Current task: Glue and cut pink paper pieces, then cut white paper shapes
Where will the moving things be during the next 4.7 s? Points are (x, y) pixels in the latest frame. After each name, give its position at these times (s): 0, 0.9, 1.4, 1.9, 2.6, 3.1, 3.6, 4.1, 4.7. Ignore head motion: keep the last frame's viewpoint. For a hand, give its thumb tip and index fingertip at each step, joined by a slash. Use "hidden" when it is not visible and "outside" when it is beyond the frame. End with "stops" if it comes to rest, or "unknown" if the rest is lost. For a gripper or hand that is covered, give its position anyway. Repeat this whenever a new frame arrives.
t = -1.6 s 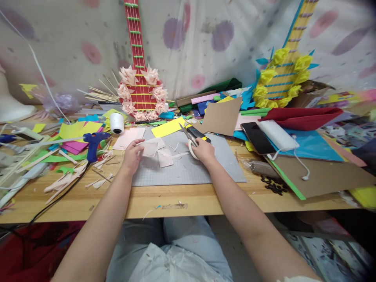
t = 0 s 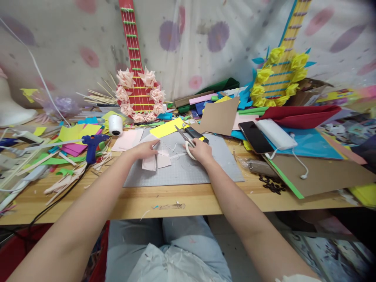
white-handled scissors: (187, 143) (187, 143) (187, 142) (197, 136) (192, 137) (186, 141) (185, 141) (183, 139) (184, 145)
pink-covered cardboard square: (149, 163) (148, 172) (133, 160) (167, 128) (168, 131) stops
pink-covered cardboard square: (164, 159) (164, 159) (153, 159) (167, 140) (153, 142) (152, 140) (153, 139) (168, 150) (155, 142)
small pink paper sheet: (150, 139) (140, 136) stops
left hand: (158, 151)/(159, 141) (163, 169)/(166, 144) (150, 161)/(157, 147) (173, 129)/(161, 120) (158, 130)/(149, 121) (156, 147)/(145, 133) (147, 135)/(146, 130) (163, 145)/(159, 141) (154, 147)/(149, 141)
right hand: (184, 145)/(190, 147) (184, 145)/(191, 147) (184, 144)/(190, 147) (193, 136)/(196, 142) (189, 139)/(193, 143) (183, 143)/(189, 145) (183, 143)/(188, 145) (174, 146)/(180, 143) (181, 153)/(186, 148)

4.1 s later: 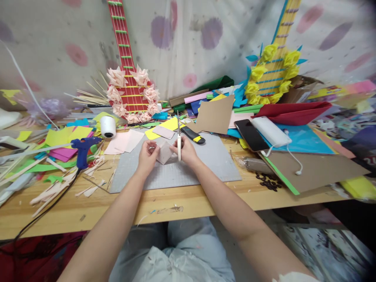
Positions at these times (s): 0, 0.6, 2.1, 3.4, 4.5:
white-handled scissors: (179, 139) (180, 146) (176, 152) stops
pink-covered cardboard square: (164, 152) (150, 143) (155, 149) (156, 151) (157, 152)
left hand: (159, 147)/(155, 143) (149, 149)/(144, 143) (153, 153)/(150, 149) (154, 156)/(153, 151) (155, 156)/(153, 152)
right hand: (170, 147)/(176, 143) (177, 155)/(182, 148) (171, 158)/(178, 152) stops

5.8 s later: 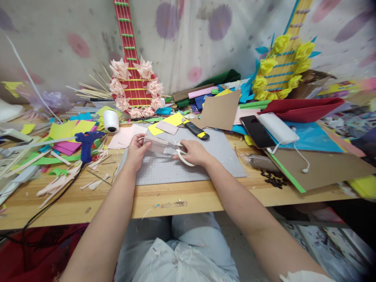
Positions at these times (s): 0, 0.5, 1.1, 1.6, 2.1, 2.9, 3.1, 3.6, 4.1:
pink-covered cardboard square: (156, 146) (156, 146) (156, 147) (155, 147) (156, 147) (162, 150) stops
left hand: (152, 143)/(145, 136) (152, 142)/(144, 137) (151, 142)/(143, 138) (151, 143)/(141, 138) (151, 143)/(141, 138) (158, 146)/(149, 141) stops

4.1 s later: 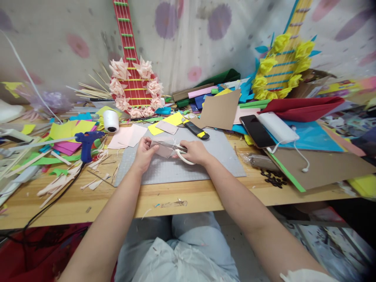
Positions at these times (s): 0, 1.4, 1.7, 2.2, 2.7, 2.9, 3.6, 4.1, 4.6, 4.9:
white-handled scissors: (177, 149) (179, 145) (181, 139) (185, 143) (184, 145) stops
pink-covered cardboard square: (164, 150) (164, 147) (165, 141) (161, 141) (163, 142) (163, 142) (162, 143) (163, 144) stops
left hand: (160, 146)/(150, 141) (165, 149)/(151, 132) (167, 145)/(162, 140) (158, 146)/(158, 143) (159, 147)/(160, 144) (159, 147)/(159, 144) (158, 147)/(159, 145) (159, 148)/(158, 147) stops
right hand: (173, 156)/(181, 150) (175, 152)/(179, 149) (172, 146)/(176, 144) (181, 149)/(186, 144) (180, 152)/(185, 147) stops

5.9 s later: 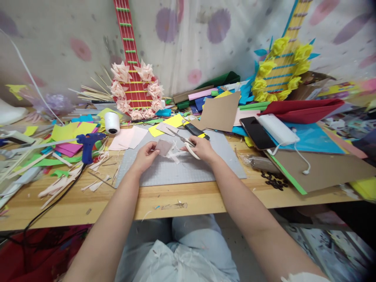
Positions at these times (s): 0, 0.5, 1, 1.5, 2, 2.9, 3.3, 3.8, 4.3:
white-handled scissors: (186, 143) (181, 144) (182, 144) (177, 149) stops
pink-covered cardboard square: (164, 147) (154, 148) (157, 145) (155, 144) (156, 146) stops
left hand: (160, 151)/(160, 149) (158, 148)/(154, 144) (162, 149)/(157, 136) (161, 149)/(151, 137) (163, 150)/(151, 141) stops
right hand: (182, 147)/(190, 148) (177, 148)/(185, 149) (178, 147)/(187, 148) (171, 156)/(179, 149) stops

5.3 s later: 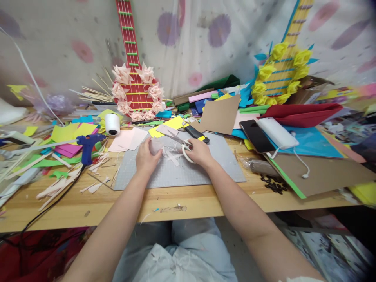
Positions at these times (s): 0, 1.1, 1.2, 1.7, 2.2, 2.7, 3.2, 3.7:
white-handled scissors: (183, 145) (179, 148) (181, 146) (187, 142) (187, 142) (191, 139) (205, 143) (205, 143)
pink-covered cardboard square: (157, 144) (155, 146) (155, 146) (153, 143) (146, 143) (149, 142) (189, 135) (193, 135)
pale paper scraps: (173, 157) (173, 157) (173, 157) (173, 157) (173, 157) (173, 157) (164, 152) hidden
left hand: (160, 150)/(152, 138) (162, 151)/(151, 141) (162, 151)/(151, 141) (158, 145)/(149, 133) (152, 144)/(140, 133) (155, 143)/(141, 134) (185, 141)/(180, 133) (163, 154)/(162, 146)
right hand: (181, 150)/(188, 149) (175, 151)/(183, 152) (177, 149)/(185, 150) (185, 145)/(191, 146) (189, 147)/(193, 145) (195, 143)/(197, 139) (187, 142)/(186, 135) (192, 141)/(192, 137)

